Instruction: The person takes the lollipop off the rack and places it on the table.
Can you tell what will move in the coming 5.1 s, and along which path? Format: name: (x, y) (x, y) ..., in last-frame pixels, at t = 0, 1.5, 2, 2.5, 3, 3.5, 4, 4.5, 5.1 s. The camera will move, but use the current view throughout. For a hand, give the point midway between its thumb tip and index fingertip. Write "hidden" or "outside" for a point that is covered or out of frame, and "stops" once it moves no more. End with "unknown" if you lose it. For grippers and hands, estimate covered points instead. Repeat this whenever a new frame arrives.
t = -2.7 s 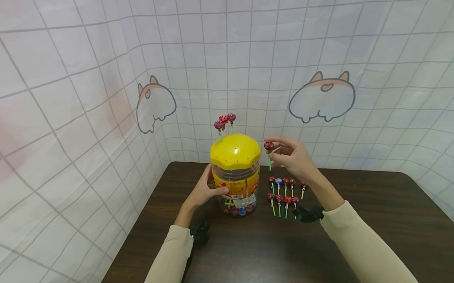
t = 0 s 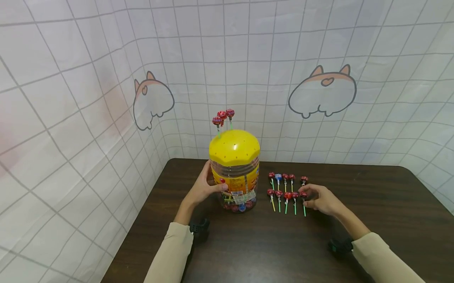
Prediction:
magenta lollipop with green stick: (230, 115) (230, 115) (230, 115) (230, 115) (230, 115) (240, 107) (265, 123) (291, 147) (308, 167)
right hand: (297, 195) (294, 173) (260, 135) (237, 120) (230, 118) (239, 110) (261, 125) (286, 148) (303, 167)

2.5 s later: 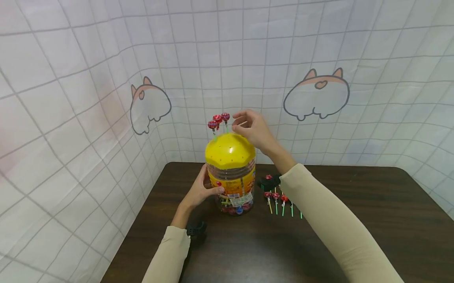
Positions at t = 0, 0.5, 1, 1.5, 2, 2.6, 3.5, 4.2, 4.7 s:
magenta lollipop with green stick: (226, 118) (225, 118) (235, 110) (260, 126) (286, 149) (304, 169) (309, 182) (308, 183) (305, 184)
right hand: (232, 123) (226, 121) (234, 113) (256, 127) (281, 150) (299, 168) (304, 180) (303, 181) (301, 183)

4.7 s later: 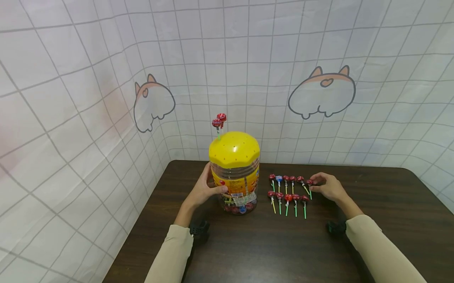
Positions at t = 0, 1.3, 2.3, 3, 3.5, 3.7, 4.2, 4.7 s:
magenta lollipop with green stick: (216, 124) (216, 124) (216, 126) (220, 117) (251, 124) (271, 135) (300, 163) (310, 179)
right hand: (305, 182) (280, 142) (218, 127) (220, 119) (249, 125) (266, 136) (294, 162) (305, 177)

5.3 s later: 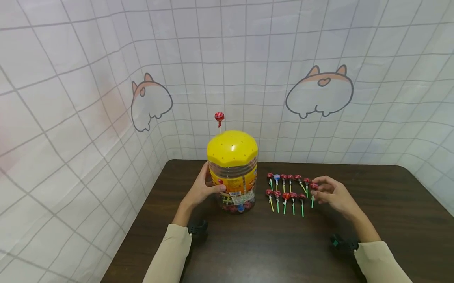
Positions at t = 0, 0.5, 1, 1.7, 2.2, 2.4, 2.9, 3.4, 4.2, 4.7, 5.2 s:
magenta lollipop with green stick: (314, 187) (314, 193) (312, 195) (312, 198) stops
bright red lollipop with white stick: (219, 118) (219, 118) (219, 118) (219, 118) (219, 118) (219, 118) (219, 118) (219, 118) (221, 112) (235, 109) (258, 123)
right hand: (309, 185) (307, 191) (306, 194) (306, 196) (306, 194) (307, 189) (280, 158) (231, 125) (221, 115) (233, 111) (255, 124)

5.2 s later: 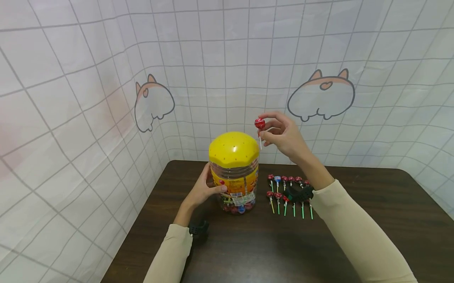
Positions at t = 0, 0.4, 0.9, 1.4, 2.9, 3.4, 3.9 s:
bright red lollipop with white stick: (260, 125) (273, 133) (289, 147) (304, 162) (317, 184) (310, 185) (310, 185)
right hand: (256, 126) (269, 134) (284, 147) (298, 161) (310, 182) (310, 185) (308, 185)

